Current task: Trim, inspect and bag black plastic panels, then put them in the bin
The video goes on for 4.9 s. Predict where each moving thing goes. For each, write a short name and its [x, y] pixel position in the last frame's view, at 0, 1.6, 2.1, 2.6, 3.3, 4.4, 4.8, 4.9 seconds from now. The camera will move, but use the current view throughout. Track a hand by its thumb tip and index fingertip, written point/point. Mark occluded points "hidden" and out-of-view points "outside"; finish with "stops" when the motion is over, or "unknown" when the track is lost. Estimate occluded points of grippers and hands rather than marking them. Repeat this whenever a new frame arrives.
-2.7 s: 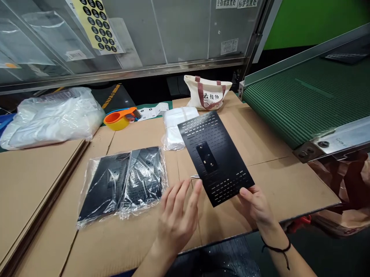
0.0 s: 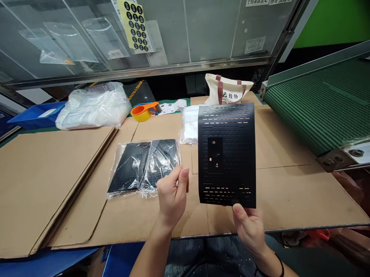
black slotted plastic panel: [227, 155] [222, 153] [233, 152] [229, 154] [203, 176] [212, 169] [211, 172] [210, 172]
left hand: [186, 167]/[186, 189] [240, 227]/[233, 169] [231, 228]/[223, 174] [224, 208]/[211, 165] [176, 159]/[176, 170] [189, 163]/[187, 157] [182, 157]/[184, 166] [174, 155]/[181, 164]
right hand: [232, 204]/[226, 197] [224, 200]/[217, 201] [229, 201]/[222, 197] [230, 198]/[222, 199] [247, 150]/[229, 155] [232, 154]/[229, 156] [229, 156]/[227, 160] [229, 157]/[227, 159]

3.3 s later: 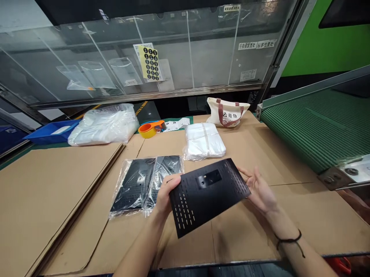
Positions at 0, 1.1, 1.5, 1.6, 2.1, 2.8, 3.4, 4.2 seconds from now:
black slotted plastic panel: [208, 194] [217, 187] [216, 190] [215, 190] [215, 188] [216, 185] [214, 187] [215, 189]
left hand: [183, 176]/[183, 187] [194, 180]/[192, 174] [187, 174]/[189, 183] [179, 172]/[186, 181] [196, 179]/[192, 179] [193, 178]/[189, 167] [191, 176]/[190, 174] [179, 170]/[185, 176]
right hand: [250, 167]/[232, 172] [236, 171]/[233, 172] stops

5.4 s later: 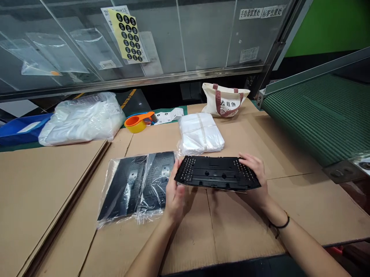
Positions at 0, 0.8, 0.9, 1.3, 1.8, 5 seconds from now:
black slotted plastic panel: [217, 172] [235, 153] [247, 140] [239, 144] [231, 149] [207, 190]
clear plastic bag: hidden hidden hidden hidden [196, 143] [204, 187]
right hand: [234, 177]/[238, 163] [250, 164]/[245, 160] [255, 157]/[252, 156] [251, 160]/[249, 162] [247, 165]/[243, 167] [196, 217]/[189, 206]

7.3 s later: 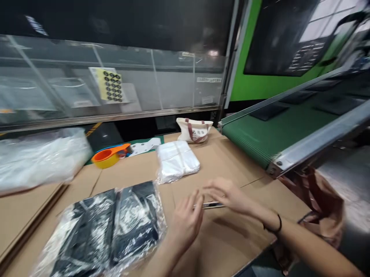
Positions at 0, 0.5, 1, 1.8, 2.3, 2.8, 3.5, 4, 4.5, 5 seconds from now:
black slotted plastic panel: [267, 112] [267, 112] [252, 123] [212, 148] [186, 234] [184, 234] [189, 232] [189, 235] stops
silver utility knife: [212, 205] [212, 205] [212, 205] [212, 205] [204, 208] [203, 176] [199, 184] stops
left hand: [197, 210]/[202, 198] [221, 231]/[219, 211] [220, 232]/[218, 214] [179, 190]/[186, 185] [180, 191]/[180, 199] [180, 193]/[180, 203] [187, 193]/[189, 198] [185, 192]/[186, 203] stops
right hand: [209, 189]/[204, 188] [264, 107]/[266, 109] unknown

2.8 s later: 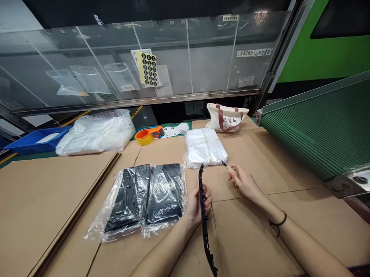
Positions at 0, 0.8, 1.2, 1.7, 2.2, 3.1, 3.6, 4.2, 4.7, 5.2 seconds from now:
black slotted plastic panel: [205, 221] [211, 220] [210, 223] [210, 223] [210, 224] [208, 218] [204, 189] [219, 165] [224, 168] [224, 170]
silver utility knife: [231, 170] [227, 179] [227, 177] [226, 179] [226, 178] [237, 174] [232, 185] [226, 200] stops
left hand: [204, 182]/[203, 191] [212, 183]/[213, 188] [210, 182]/[210, 192] [209, 182]/[211, 193] [210, 183]/[210, 193] [205, 179]/[204, 188] [182, 176]/[182, 174] [199, 180]/[187, 168] [207, 192]/[190, 170] [204, 188]/[192, 173]
right hand: [228, 171]/[227, 172] [227, 182]/[223, 177] [228, 180]/[224, 175] [227, 182]/[223, 178] [227, 183]/[223, 178] [232, 176]/[228, 172] unknown

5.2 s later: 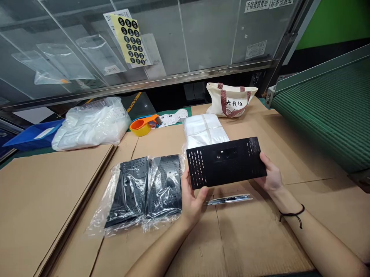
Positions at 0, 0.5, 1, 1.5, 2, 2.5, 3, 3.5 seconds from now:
left hand: [203, 184]/[191, 166] [203, 178]/[186, 163] [202, 186]/[209, 174] [204, 187]/[205, 180] [209, 190]/[211, 193] [194, 183]/[193, 179] [196, 178]/[196, 173] [185, 172]/[189, 175]

